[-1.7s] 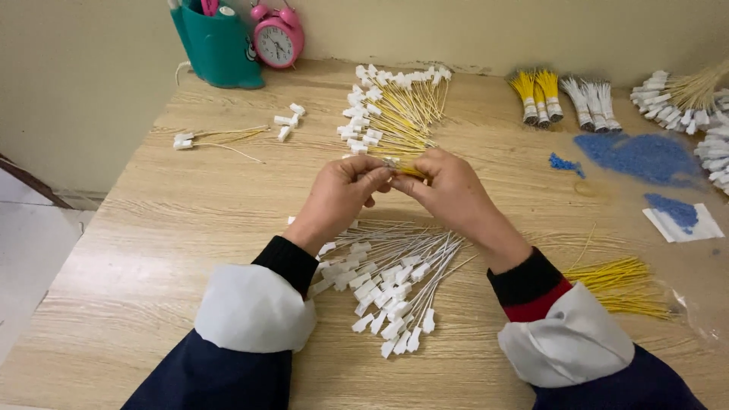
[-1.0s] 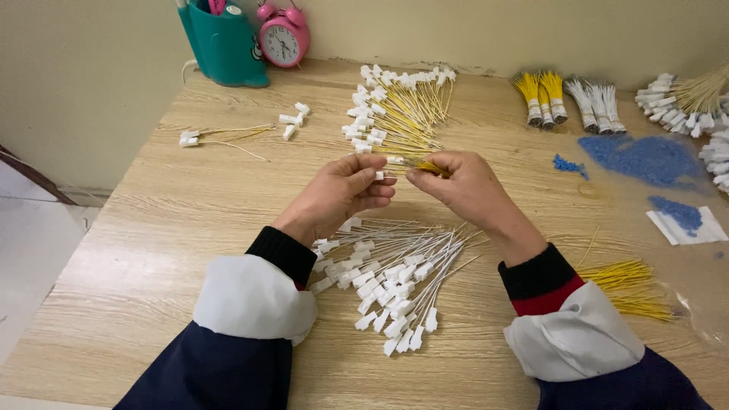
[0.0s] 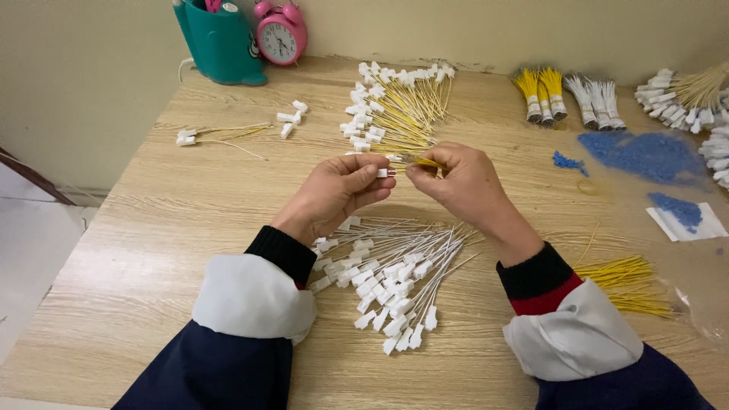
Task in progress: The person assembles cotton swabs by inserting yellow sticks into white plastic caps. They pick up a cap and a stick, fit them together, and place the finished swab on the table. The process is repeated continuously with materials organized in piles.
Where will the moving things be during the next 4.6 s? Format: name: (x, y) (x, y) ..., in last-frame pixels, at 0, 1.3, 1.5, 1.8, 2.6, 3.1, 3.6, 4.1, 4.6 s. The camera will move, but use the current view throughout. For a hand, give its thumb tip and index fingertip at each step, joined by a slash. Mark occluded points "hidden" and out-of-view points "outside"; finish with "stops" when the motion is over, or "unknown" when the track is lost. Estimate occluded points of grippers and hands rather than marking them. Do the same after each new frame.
bunch of yellow wires: (427, 163) (428, 147) (416, 157) (398, 178) (379, 156) (394, 169) (397, 163) (410, 162) (409, 165)
white plastic cap with wire: (383, 173) (348, 180) (343, 181) (343, 181) (343, 181) hidden hidden hidden hidden
white plastic cap with wire: hidden hidden hidden (345, 214) (346, 192) (370, 175) stops
left hand: (376, 168)/(386, 164) (359, 177)/(367, 147) (341, 209)/(343, 195) (340, 215)/(344, 209) (343, 191)/(348, 188) (369, 176)/(373, 170) (374, 177)/(380, 168) (359, 167)/(367, 160) (362, 166)/(371, 161)
right hand: (411, 178)/(409, 175) (422, 157)/(422, 161) (416, 169)/(415, 174) (392, 190)/(394, 196) (369, 175)/(375, 183) (387, 182)/(391, 189) (389, 177)/(393, 181) (396, 177)/(396, 174) (397, 179)/(396, 175)

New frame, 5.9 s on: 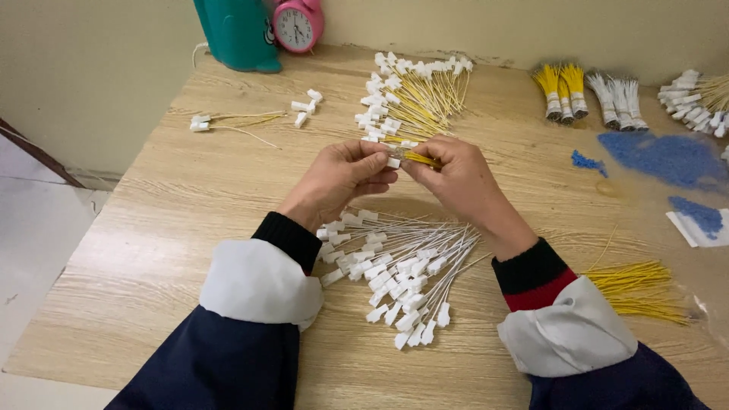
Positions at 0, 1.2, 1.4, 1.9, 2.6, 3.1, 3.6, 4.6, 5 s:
bunch of yellow wires: (419, 158) (397, 169) (399, 153) (406, 163) (425, 161) stops
white plastic cap with wire: (393, 163) (368, 163) (368, 163) hidden hidden hidden hidden hidden hidden
white plastic cap with wire: hidden (354, 189) (359, 177) (390, 166) stops
left hand: (387, 156)/(389, 153) (352, 187)/(353, 180) (355, 179)/(359, 172) (391, 170)/(390, 168) (386, 169)/(393, 161) (374, 163)/(381, 151) (375, 147)/(388, 154) (372, 143)/(385, 157) (377, 147)/(387, 162)
right hand: (411, 169)/(405, 166) (396, 183)/(400, 194) (393, 168)/(401, 177) (405, 170)/(401, 177) (410, 174)/(411, 170) stops

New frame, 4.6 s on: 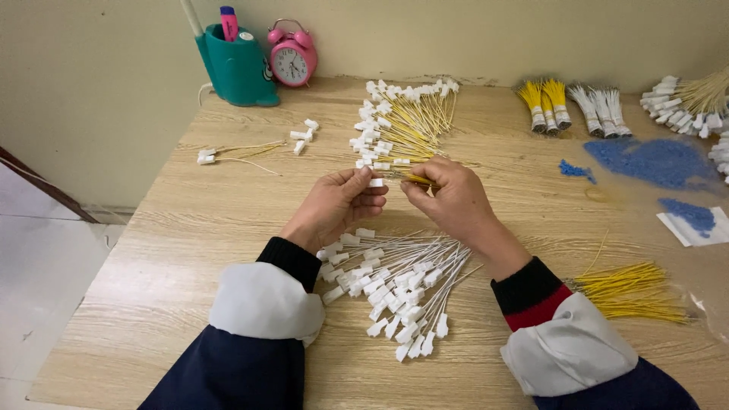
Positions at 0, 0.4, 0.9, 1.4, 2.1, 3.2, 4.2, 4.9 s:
bunch of yellow wires: (417, 178) (416, 180) (411, 181) (411, 178) (430, 152) (411, 180) (422, 175) (419, 175)
white plastic cap with wire: (376, 182) (379, 186) (382, 188) (384, 188) (361, 184) hidden hidden hidden
left hand: (366, 166)/(380, 177) (371, 169)/(381, 182) (376, 174)/(381, 182) (378, 174)/(383, 183) (376, 196)/(372, 173) (382, 186)/(382, 183) (368, 176)/(380, 174) (371, 174)/(383, 175)
right hand: (407, 189)/(406, 185) (406, 190)/(407, 186) (402, 191)/(399, 187) (402, 191)/(404, 189) (421, 162)/(420, 171) (393, 190)/(397, 191) (402, 191)/(402, 184) (402, 187)/(402, 183)

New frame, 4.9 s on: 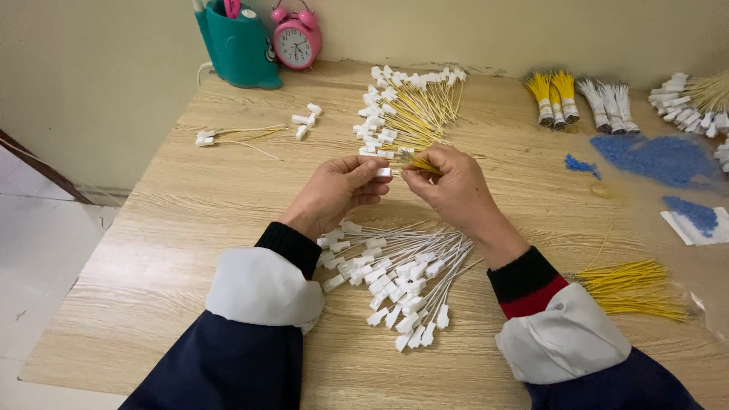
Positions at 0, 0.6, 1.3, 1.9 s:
bunch of yellow wires: (424, 164) (418, 167) (422, 148) (390, 193)
white plastic cap with wire: (384, 172) (387, 173) (365, 183) (365, 183)
left hand: (375, 162)/(386, 163) (381, 162)/(389, 163) (356, 200)/(358, 184) (336, 224)/(342, 222)
right hand: (406, 176)/(407, 172) (402, 177)/(405, 177) (417, 158)/(417, 173) (387, 204)/(394, 216)

